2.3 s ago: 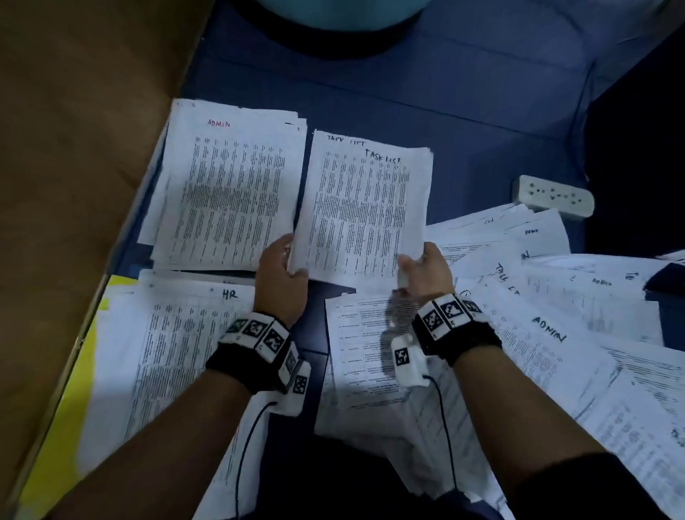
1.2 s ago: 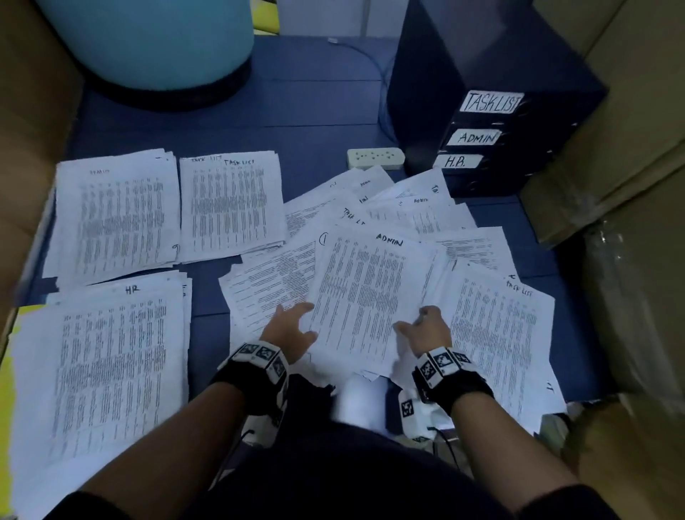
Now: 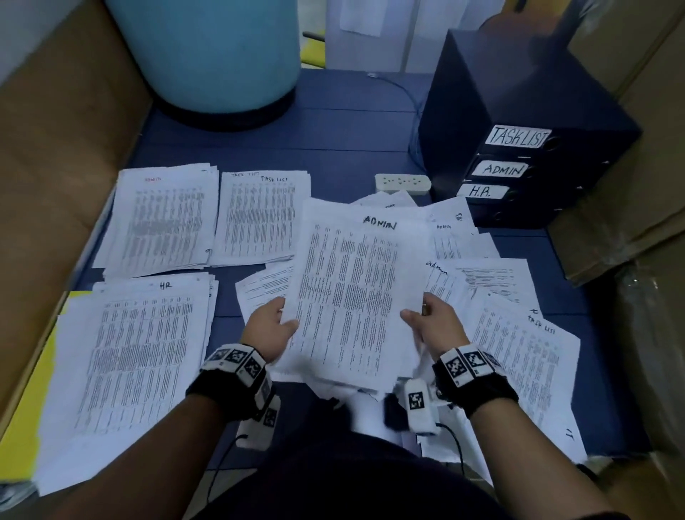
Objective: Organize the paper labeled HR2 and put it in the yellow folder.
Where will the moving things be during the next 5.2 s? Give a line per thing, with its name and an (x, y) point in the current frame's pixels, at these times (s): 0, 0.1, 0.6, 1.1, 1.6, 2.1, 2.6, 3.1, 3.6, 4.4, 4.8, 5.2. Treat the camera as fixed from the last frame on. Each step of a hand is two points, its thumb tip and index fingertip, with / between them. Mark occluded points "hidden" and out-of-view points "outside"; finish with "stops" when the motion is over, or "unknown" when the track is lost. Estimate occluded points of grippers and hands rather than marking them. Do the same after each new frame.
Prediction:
papers labeled ADMIN in black: (351, 295) (350, 299) (362, 284) (491, 234) (428, 248) (373, 269) (380, 255) (495, 219) (376, 259) (496, 218) (406, 254) (407, 254)
left hand: (296, 320)/(296, 306) (299, 319)/(296, 309) (308, 286)/(313, 273) (287, 281)/(298, 268) (292, 277)/(303, 266) (290, 270)/(301, 262) (300, 266)/(311, 269) (291, 263)/(293, 248) (305, 266)/(312, 253) (299, 260)/(307, 251) (347, 245)/(333, 242) (349, 270)/(346, 208)
right hand: (402, 310)/(404, 308) (400, 313)/(412, 323) (420, 298)/(437, 300) (515, 291)/(514, 293) (474, 282)/(467, 277) (430, 286)/(427, 268) (434, 285)/(431, 268) (506, 278)/(514, 280) (428, 280)/(426, 263) (504, 276)/(509, 270) (443, 289)/(443, 271) (425, 283)/(446, 286)

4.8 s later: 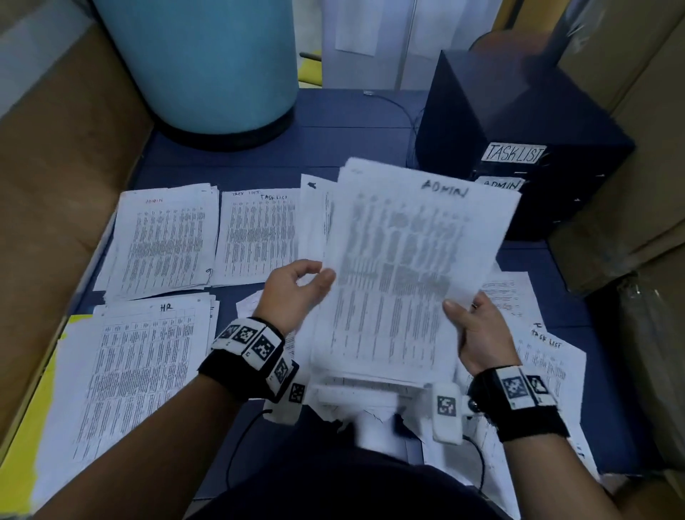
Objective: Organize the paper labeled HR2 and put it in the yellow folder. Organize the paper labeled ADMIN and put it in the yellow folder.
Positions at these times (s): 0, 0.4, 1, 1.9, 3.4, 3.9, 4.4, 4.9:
papers labeled ADMIN in black: (405, 273) (405, 273) (356, 307) (223, 232) (169, 238) stops
sheet labeled TASK LIST in black: hidden hidden hidden hidden (388, 387) (364, 347) (385, 367) (363, 331)
hole-punched TASK LIST sheet: (546, 365) (546, 365) (546, 365) (546, 365) (546, 365) (530, 387) (500, 395) (509, 279)
left hand: (345, 266)/(332, 262) (348, 291)/(344, 230) (297, 305)/(296, 303) (133, 296)/(125, 285) (362, 355)/(349, 322) (316, 324)/(322, 299) (342, 328)/(348, 295) (313, 299)/(335, 286)
right hand: (443, 305)/(443, 287) (425, 300)/(446, 303) (396, 318)/(396, 307) (261, 273)/(251, 263) (402, 346)/(423, 324) (465, 350)/(488, 345) (558, 392)/(583, 383) (573, 277)/(575, 262)

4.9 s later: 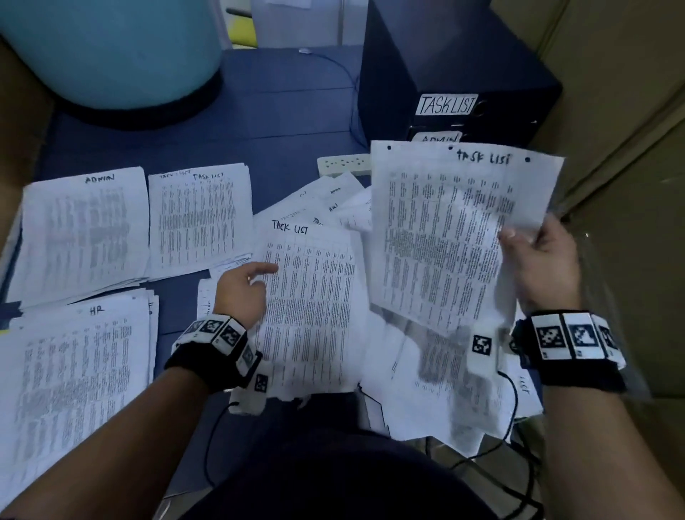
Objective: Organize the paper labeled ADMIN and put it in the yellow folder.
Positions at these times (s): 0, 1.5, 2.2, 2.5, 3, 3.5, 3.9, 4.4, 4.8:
hole-punched TASK LIST sheet: (449, 238) (209, 278) (202, 215) stops
TASK LIST papers with circled 8: hidden (476, 322) (476, 322) (476, 322) (476, 322) (442, 347) (498, 286) (434, 272) (546, 247)
left hand: (253, 283)/(275, 266) (154, 304)/(144, 286) (141, 287)/(128, 267) (156, 285)/(151, 265) (287, 307)/(293, 292) (370, 330)/(368, 311) (397, 292)/(389, 275) (375, 264)/(388, 259) (343, 259)/(351, 256)
right hand: (503, 229)/(504, 213) (260, 299)/(261, 287) (244, 242)/(241, 238) (235, 235)/(252, 234) (405, 315)/(420, 314) (496, 354)/(505, 347) (556, 293)/(555, 281) (495, 277)/(492, 294) (583, 284)/(572, 273)

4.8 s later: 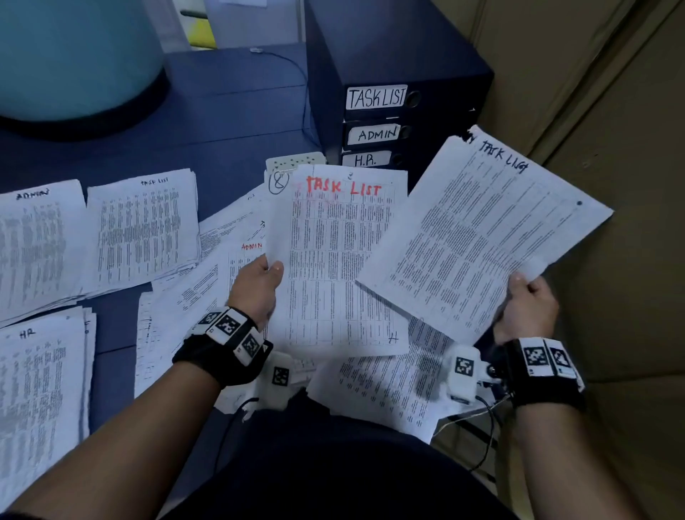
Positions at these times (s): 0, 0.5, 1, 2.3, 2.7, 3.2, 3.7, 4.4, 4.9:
TASK LIST papers with circled 8: (482, 238) (344, 284) (236, 291) (143, 226) stops
papers labeled TASKLIST in red: hidden hidden (422, 305) (422, 305) (422, 305) (403, 349) (426, 308) (340, 275) (433, 235)
left hand: (275, 264)/(286, 260) (269, 282)/(285, 279) (139, 287)/(163, 297) (80, 302)/(68, 286) (160, 303)/(168, 291) (315, 346)/(321, 326) (328, 326)/(323, 304) (273, 284)/(275, 273) (232, 272)/(226, 259)
right hand: (517, 273)/(507, 263) (403, 275)/(411, 294) (283, 275)/(291, 289) (177, 235)/(195, 231) (260, 274)/(275, 279) (410, 366)/(462, 368) (466, 318)/(461, 307) (402, 292)/(409, 311) (471, 279)/(460, 278)

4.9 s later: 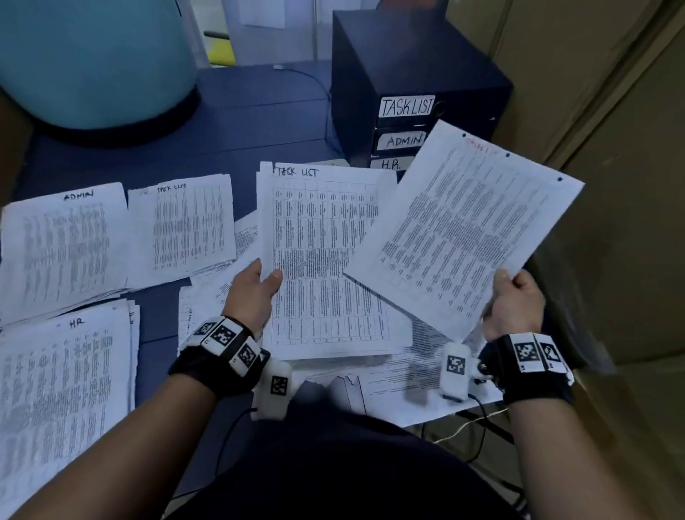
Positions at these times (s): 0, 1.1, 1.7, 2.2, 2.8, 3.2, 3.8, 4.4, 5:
papers labeled TASKLIST in red: (462, 231) (412, 218) (363, 253) (248, 272) (184, 206) (186, 222) stops
papers labeled ADMIN in red: hidden hidden hidden hidden hidden hidden (305, 300) (347, 307) (329, 285)
left hand: (283, 260)/(270, 252) (260, 265)/(251, 256) (266, 262)/(252, 260) (201, 307)/(195, 287) (118, 301)/(113, 288) (143, 303)/(144, 291) (259, 326)/(256, 309) (273, 324)/(267, 309) (281, 289)/(274, 273)
right hand: (501, 270)/(492, 269) (443, 253)/(440, 243) (404, 267)/(397, 259) (296, 271)/(310, 259) (232, 241)/(230, 239) (222, 238)/(242, 231) (342, 321)/(363, 312) (408, 307)/(406, 307) (390, 300)/(395, 298)

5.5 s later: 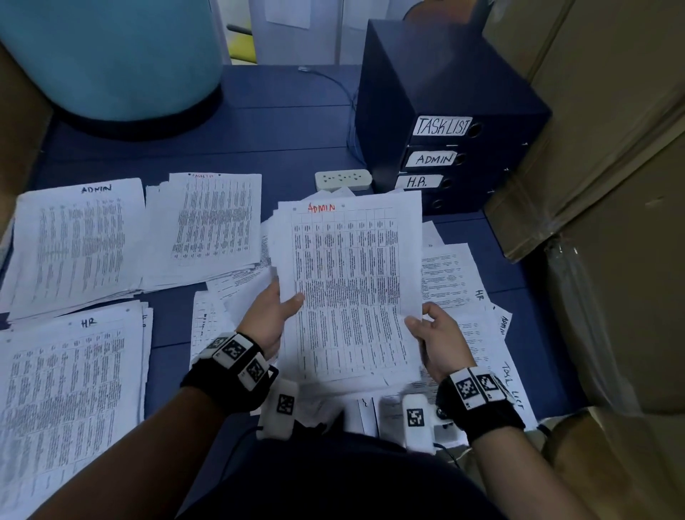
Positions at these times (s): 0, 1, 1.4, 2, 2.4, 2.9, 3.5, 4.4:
papers labeled ADMIN in red: (348, 292) (339, 294) (345, 295) (426, 254) (350, 263) (338, 319) (341, 269) (139, 291)
left hand: (303, 290)/(297, 271) (286, 290)/(291, 272) (284, 287)/(285, 272) (271, 289)/(277, 269) (258, 302)/(266, 288) (243, 305)/(250, 284) (234, 305)/(218, 290) (97, 328)/(80, 311)
right hand: (406, 319)/(412, 318) (399, 317)/(403, 318) (396, 309)/(394, 301) (453, 288)/(448, 285) (406, 282)/(381, 263) (394, 326)/(388, 327) (382, 290)/(374, 276) (205, 309)/(202, 298)

